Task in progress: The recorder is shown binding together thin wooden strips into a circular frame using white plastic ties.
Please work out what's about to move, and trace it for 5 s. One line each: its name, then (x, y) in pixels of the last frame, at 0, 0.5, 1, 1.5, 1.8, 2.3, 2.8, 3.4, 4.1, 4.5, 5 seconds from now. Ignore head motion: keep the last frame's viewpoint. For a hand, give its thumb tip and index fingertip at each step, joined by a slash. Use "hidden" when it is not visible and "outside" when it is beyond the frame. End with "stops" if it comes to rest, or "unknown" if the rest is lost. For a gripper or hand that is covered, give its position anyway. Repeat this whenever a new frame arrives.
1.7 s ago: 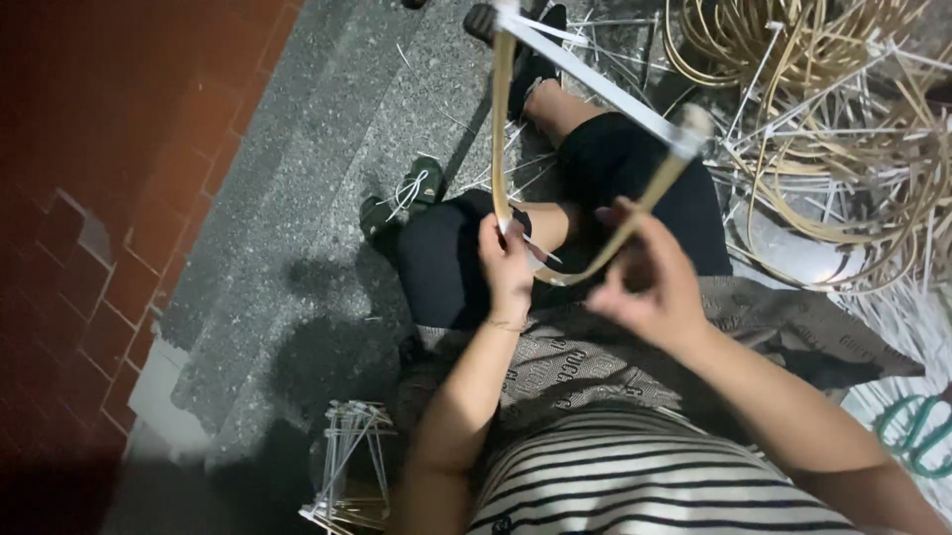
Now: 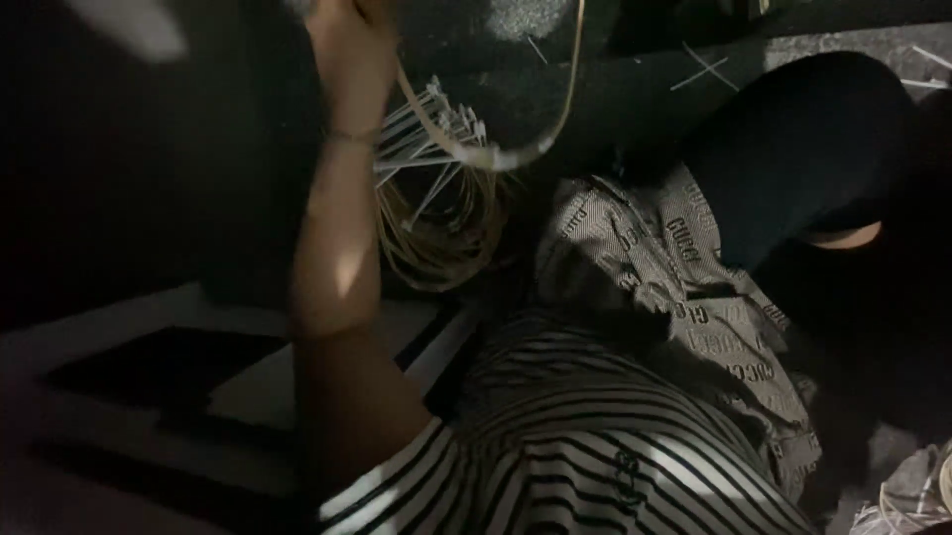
bound wooden hoop frame: (483, 97) (405, 182) hidden hidden hidden hidden hidden hidden hidden hidden hidden
pair of bent wooden hoops with white crossbars: hidden hidden hidden outside (950, 438) outside outside outside outside outside outside
left hand: outside/(368, 5) (349, 116)/(336, 119) (625, 92)/(612, 32) (769, 187)/(781, 134) (768, 191)/(771, 135) outside outside (833, 291)/(857, 255) (849, 246)/(865, 259) (874, 253)/(884, 267) (851, 277)/(868, 261)

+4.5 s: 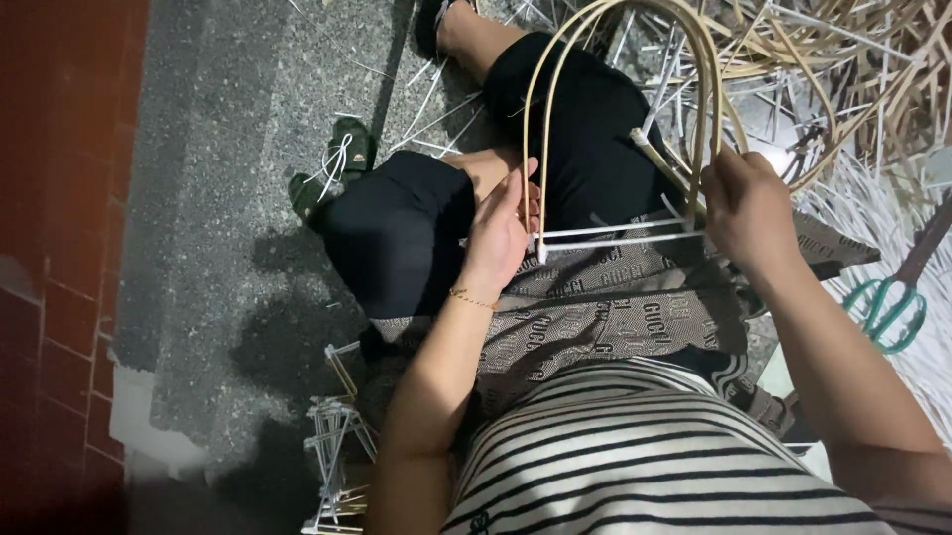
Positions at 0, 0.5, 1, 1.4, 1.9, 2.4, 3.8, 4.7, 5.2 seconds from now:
pair of bent wooden hoops with white crossbars: (619, 126) (618, 116) (617, 117) (621, 114) (626, 128) (622, 126) (613, 118) (611, 123) (554, 109)
left hand: (509, 179)/(535, 165) (533, 190)/(537, 164) (534, 193)/(535, 162) (517, 182)/(521, 158) (507, 180)/(523, 161) (513, 180)/(529, 161) (531, 184)/(532, 157) (532, 185)/(533, 160) (467, 192)/(465, 156)
right hand: (708, 173)/(715, 173) (699, 164)/(700, 138) (695, 163)/(705, 127) (724, 168)/(730, 125) (647, 208)/(660, 179) (708, 173)/(709, 171) (689, 162)/(703, 140) (689, 165)/(701, 144) (644, 163)/(645, 147)

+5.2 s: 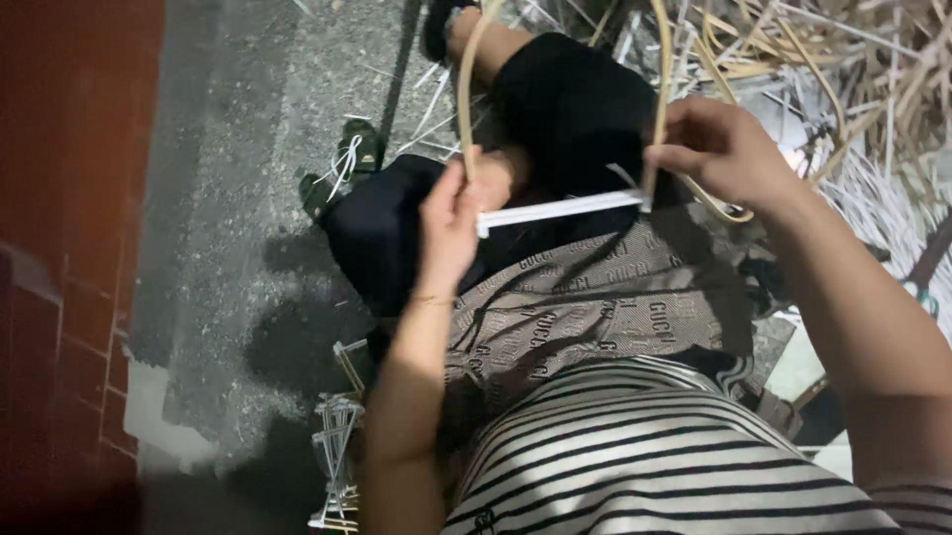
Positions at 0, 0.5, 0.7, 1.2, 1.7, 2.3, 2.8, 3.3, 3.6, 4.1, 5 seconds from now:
pair of bent wooden hoops with white crossbars: (562, 104) (497, 147) (504, 167) (508, 182) (506, 176) (489, 180) (494, 179) (491, 170) (488, 170) (466, 179) (502, 163)
left hand: (477, 184)/(475, 150) (408, 233)/(403, 209) (417, 231)/(411, 216) (411, 236)/(402, 217) (412, 198)/(425, 203) (438, 202)/(440, 206) (425, 205)/(432, 185) (424, 211)/(435, 173) (430, 208)/(437, 170) (438, 209)/(440, 170) (419, 212)/(405, 159)
right hand: (651, 158)/(651, 142) (549, 183)/(543, 162) (556, 192)/(553, 174) (562, 200)/(556, 169) (556, 201)/(556, 169) (473, 216)/(514, 206) (514, 177)/(497, 138) (523, 172)/(517, 177) (507, 165)/(489, 161) (448, 205)/(484, 176) (912, 201)/(921, 196)

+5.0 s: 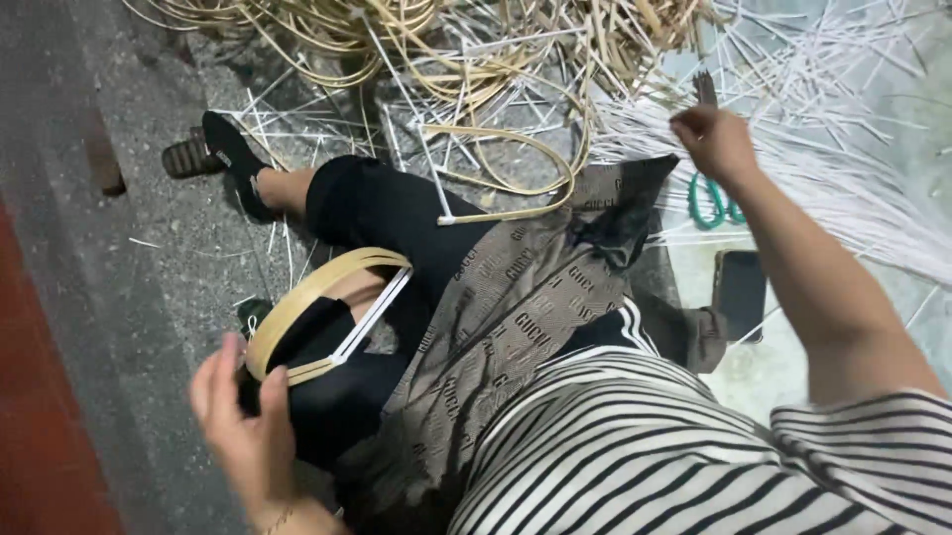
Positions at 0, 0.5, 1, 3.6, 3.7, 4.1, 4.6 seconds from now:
pair of bent wooden hoops with white crossbars: (327, 305) (327, 305) (327, 305) (327, 305) (327, 305) (331, 317) (324, 333)
white plastic tie strip: hidden (672, 166) (542, 217) hidden (359, 166) (439, 352) (437, 374)
teal-handled scissors: (711, 171) (711, 171) (720, 168) (382, 369) stops
left hand: (274, 374)/(233, 340) (398, 341)/(397, 322) (361, 307)/(403, 278) (108, 431)/(80, 403) (266, 363)/(197, 334) (304, 361)/(275, 338) (311, 373)/(288, 350)
right hand: (673, 120)/(677, 112) (643, 162)/(647, 153) (690, 202)/(711, 168) unknown

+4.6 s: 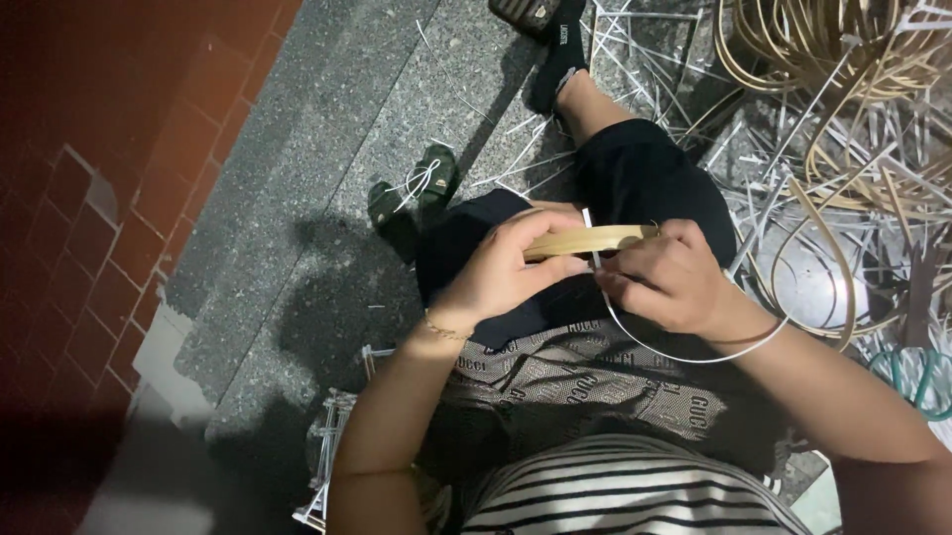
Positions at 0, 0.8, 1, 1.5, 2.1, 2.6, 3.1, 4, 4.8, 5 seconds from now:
pair of bent wooden hoops with white crossbars: (583, 241) (589, 232) (586, 231) (589, 228) (594, 227) (591, 226) (600, 231) (569, 253) (597, 271) (592, 274)
white plastic tie strip: (677, 357) (671, 350) (672, 347) (725, 337) (678, 362) (676, 352) (678, 272) (568, 265) (617, 197) (596, 230)
left hand: (576, 261)/(579, 229) (576, 251)/(581, 220) (578, 251)/(581, 218) (583, 245)/(587, 217) (580, 244)/(579, 223) (580, 243)/(581, 211) (579, 241)/(588, 214) (571, 268)/(576, 254) (588, 292)/(582, 260) (585, 292)/(592, 260)
right hand: (605, 281)/(610, 282) (601, 267)/(601, 269) (600, 266)/(598, 266) (632, 276)/(594, 255) (595, 252)/(615, 276) (596, 254)/(616, 268) (617, 250)/(623, 245) (619, 266)/(626, 256) (595, 190)/(605, 199) (613, 188)/(603, 188)

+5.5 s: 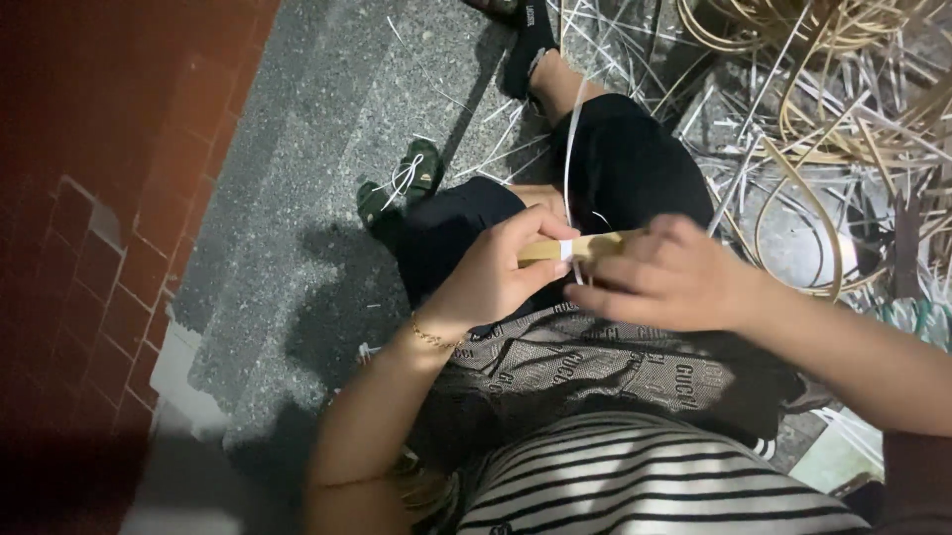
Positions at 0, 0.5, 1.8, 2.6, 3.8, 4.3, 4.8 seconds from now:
pair of bent wooden hoops with white crossbars: (573, 248) (591, 259) (592, 266) (578, 266) (569, 268) (590, 267) (585, 248)
white plastic tie strip: (568, 223) (612, 138) (609, 189) (653, 277) (572, 372) (561, 157) (594, 247)
left hand: (568, 263)/(571, 242) (578, 286)/(572, 254) (581, 283)/(587, 253) (577, 281)/(578, 259) (571, 278)/(567, 257) (575, 281)/(574, 254) (568, 261)/(583, 235)
right hand: (600, 280)/(596, 271) (582, 207)/(598, 215) (620, 139)/(618, 149) (599, 252)/(597, 248) (560, 255)/(568, 245) (601, 110)/(592, 93) (594, 289)/(561, 288)

